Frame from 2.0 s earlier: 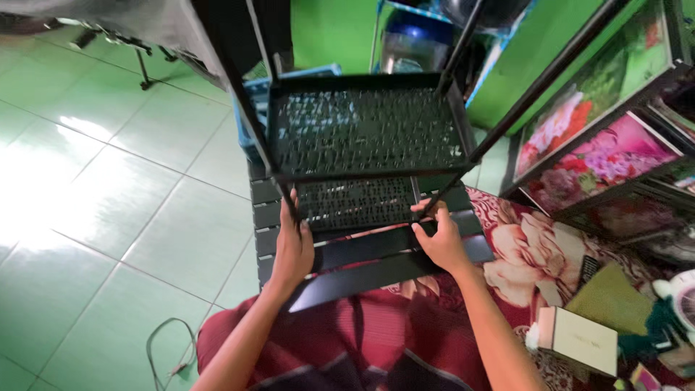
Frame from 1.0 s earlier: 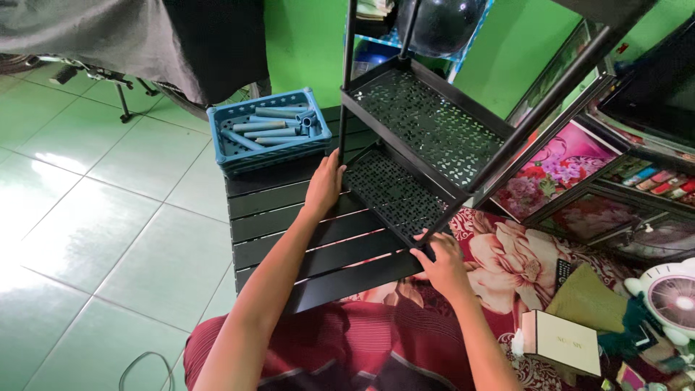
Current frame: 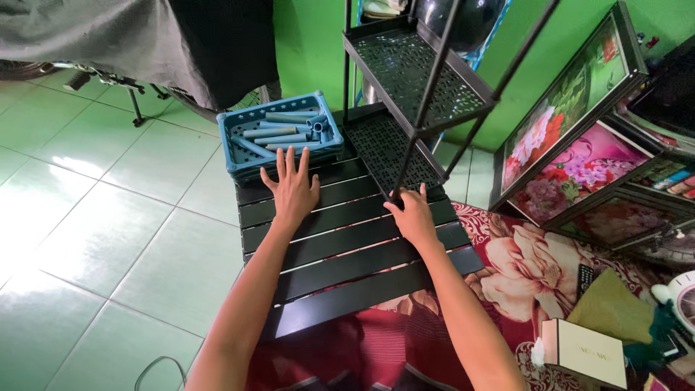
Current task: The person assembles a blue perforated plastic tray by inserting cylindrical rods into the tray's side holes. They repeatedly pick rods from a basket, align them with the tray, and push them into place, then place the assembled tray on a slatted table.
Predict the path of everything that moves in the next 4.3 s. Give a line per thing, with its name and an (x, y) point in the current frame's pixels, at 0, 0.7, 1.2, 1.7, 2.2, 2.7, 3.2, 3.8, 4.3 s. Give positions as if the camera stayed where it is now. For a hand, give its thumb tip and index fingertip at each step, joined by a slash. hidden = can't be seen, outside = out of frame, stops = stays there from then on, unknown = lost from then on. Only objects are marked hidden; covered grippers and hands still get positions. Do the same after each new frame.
black tiered plastic rack: (415, 81) (396, 57) (399, 49) stops
blue perforated tray with rods: (279, 133) (279, 133) (279, 133) (279, 133) (279, 133) (279, 133) (279, 133) (271, 125) (260, 160)
left hand: (315, 178)/(304, 149) (315, 180)/(302, 149) (313, 185)/(297, 151) (293, 201)/(270, 171) (309, 219)/(290, 197) (307, 216)/(287, 189) (294, 229)/(276, 205) (237, 164)/(230, 157) (212, 193)/(211, 185)
right hand: (386, 203)/(394, 195) (368, 179)/(376, 174) (367, 183)/(386, 159) (371, 207)/(396, 182) (380, 198)/(391, 187) (366, 203)/(370, 187) (335, 198)/(333, 180) (341, 133)/(349, 132) (331, 177)/(337, 178)

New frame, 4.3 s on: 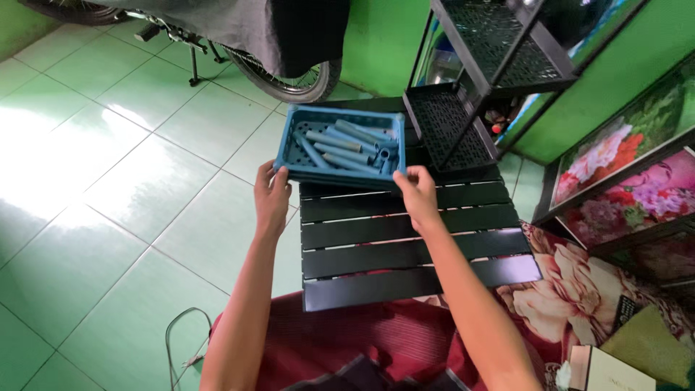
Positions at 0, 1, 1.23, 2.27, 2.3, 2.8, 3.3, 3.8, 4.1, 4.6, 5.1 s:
blue perforated tray with rods: (343, 146) (402, 212) (403, 214) (408, 212) (408, 212) (420, 221) (416, 224) (417, 215) (415, 215) (409, 216) (398, 214)
left hand: (283, 170)/(282, 162) (329, 222)/(323, 209) (340, 234)/(329, 215) (340, 230)/(335, 217) (339, 230)/(335, 216) (372, 245)/(344, 233) (413, 278)/(380, 233) (417, 269)/(378, 226) (417, 272)/(372, 231) (386, 270)/(369, 234) (377, 266)/(365, 237)
right hand: (396, 173)/(401, 175) (449, 247)/(466, 239) (396, 241)/(406, 228) (364, 242)/(369, 227) (370, 244)/(376, 228) (441, 267)/(443, 258) (409, 287)/(421, 266) (407, 280)/(420, 260) (403, 273)/(418, 258) (391, 275)/(396, 255) (398, 261)/(402, 245)

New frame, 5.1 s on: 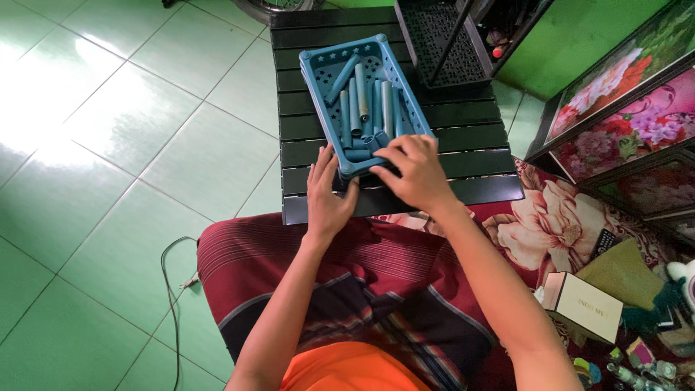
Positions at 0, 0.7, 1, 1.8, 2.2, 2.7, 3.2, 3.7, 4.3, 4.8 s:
blue perforated tray with rods: (365, 105) (364, 102) (359, 99) (365, 88) (371, 87) (369, 87) (369, 89) (370, 85) (352, 92) (346, 105)
empty blue perforated tray: hidden hidden hidden hidden hidden hidden (365, 161) (364, 163) (347, 169) (353, 161)
left hand: (354, 181)/(341, 150) (347, 177)/(336, 149) (338, 167)/(329, 146) (331, 151)/(325, 132) (334, 144)/(327, 126) (334, 141)/(322, 122) (331, 145)/(324, 124) (325, 143)/(316, 120) (341, 153)/(333, 158) (306, 142)/(289, 143)
right hand: (374, 172)/(378, 156) (350, 169)/(351, 156) (385, 153)/(387, 140) (407, 148)/(417, 134) (408, 143)/(418, 131) (414, 142)/(422, 127) (412, 131)/(415, 143) (409, 134)/(411, 140) (379, 138)/(382, 146) (351, 167)/(347, 171)

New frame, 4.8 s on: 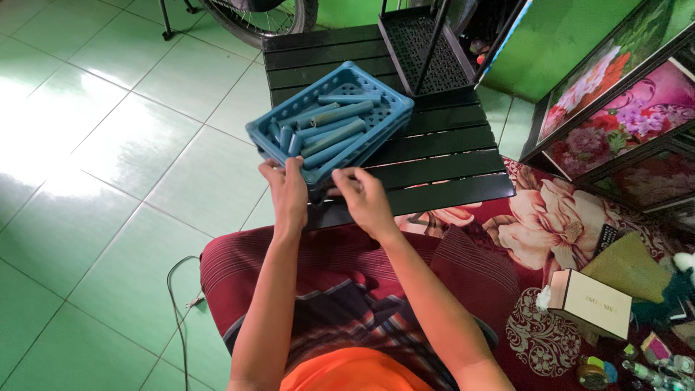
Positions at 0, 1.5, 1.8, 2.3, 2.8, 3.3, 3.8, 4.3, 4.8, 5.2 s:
blue perforated tray with rods: (330, 119) (344, 123) (346, 124) (349, 121) (349, 116) (338, 130) (342, 136) (345, 123) (304, 95) (231, 89)
empty blue perforated tray: (342, 172) (345, 178) (346, 179) (347, 178) (354, 167) (334, 182) (339, 189) (350, 194) (363, 168) (347, 150)
left hand: (295, 156)/(279, 158) (279, 142)/(278, 132) (280, 142)/(280, 134) (275, 136)/(280, 125) (281, 137)/(283, 120) (257, 128)/(282, 131) (260, 117)/(281, 126) (307, 123)/(291, 121) (265, 114)/(260, 105) (188, 109)/(208, 97)
right hand: (338, 177)/(335, 181) (408, 152)/(414, 145) (411, 149)/(416, 144) (410, 152)/(412, 150) (412, 164)/(409, 152) (421, 146)/(428, 122) (419, 143)/(416, 129) (424, 143)/(422, 131) (408, 148)/(419, 131) (383, 217)/(387, 180)

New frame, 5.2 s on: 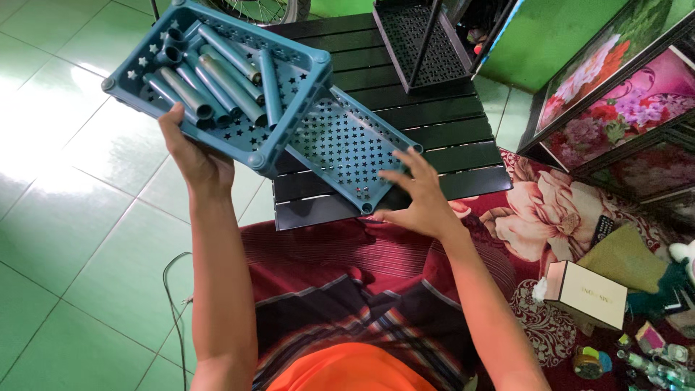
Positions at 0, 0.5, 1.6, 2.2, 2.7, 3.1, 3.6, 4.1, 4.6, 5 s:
blue perforated tray with rods: (219, 85) (235, 105) (324, 150) (369, 152) (379, 158) (376, 148) (374, 141) stops
empty blue perforated tray: (342, 147) (351, 130) (316, 52) stops
left hand: (174, 106)/(196, 93) (189, 127)/(211, 114) (310, 174)/(292, 159) (363, 183)/(339, 172) (366, 191)/(349, 181) (318, 183)/(312, 184) (317, 178)/(305, 154) (315, 181)/(307, 168) stops
right hand: (380, 215)/(384, 178) (375, 188)/(377, 172) (406, 155)/(407, 139) (378, 216)/(390, 198) (389, 216)/(397, 204) (385, 205)/(395, 194) (377, 192)/(396, 179) (319, 179)/(329, 168) (318, 174)/(332, 169) (324, 178)/(329, 165)

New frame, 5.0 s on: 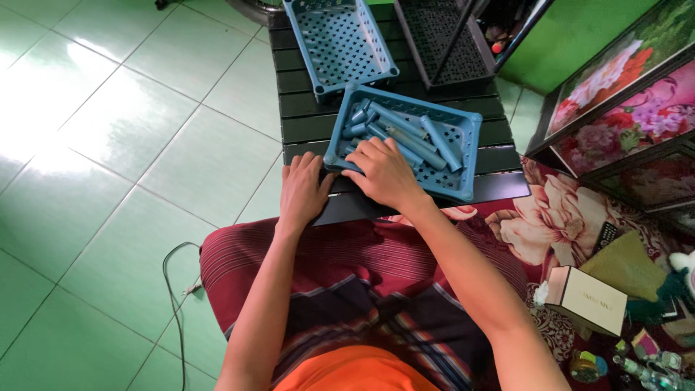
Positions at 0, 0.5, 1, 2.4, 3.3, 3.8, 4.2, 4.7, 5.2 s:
blue perforated tray with rods: (404, 141) (400, 139) (401, 147) (391, 140) (375, 144) (382, 146) (383, 146) (367, 141) (330, 148)
left hand: (334, 176)/(323, 168) (329, 172)/(323, 142) (341, 177)/(306, 140) (373, 181)/(339, 153) (347, 179)/(326, 148) (350, 181)/(328, 149) (354, 182)/(323, 149) (321, 164)/(322, 148) (295, 162)/(298, 157)
right hand: (345, 175)/(350, 162) (422, 196)/(431, 187) (417, 201)/(430, 198) (395, 203)/(402, 187) (448, 174)/(448, 160) (456, 170)/(447, 167) (455, 181)/(447, 170) (491, 199)/(449, 180) (445, 120)/(446, 97)

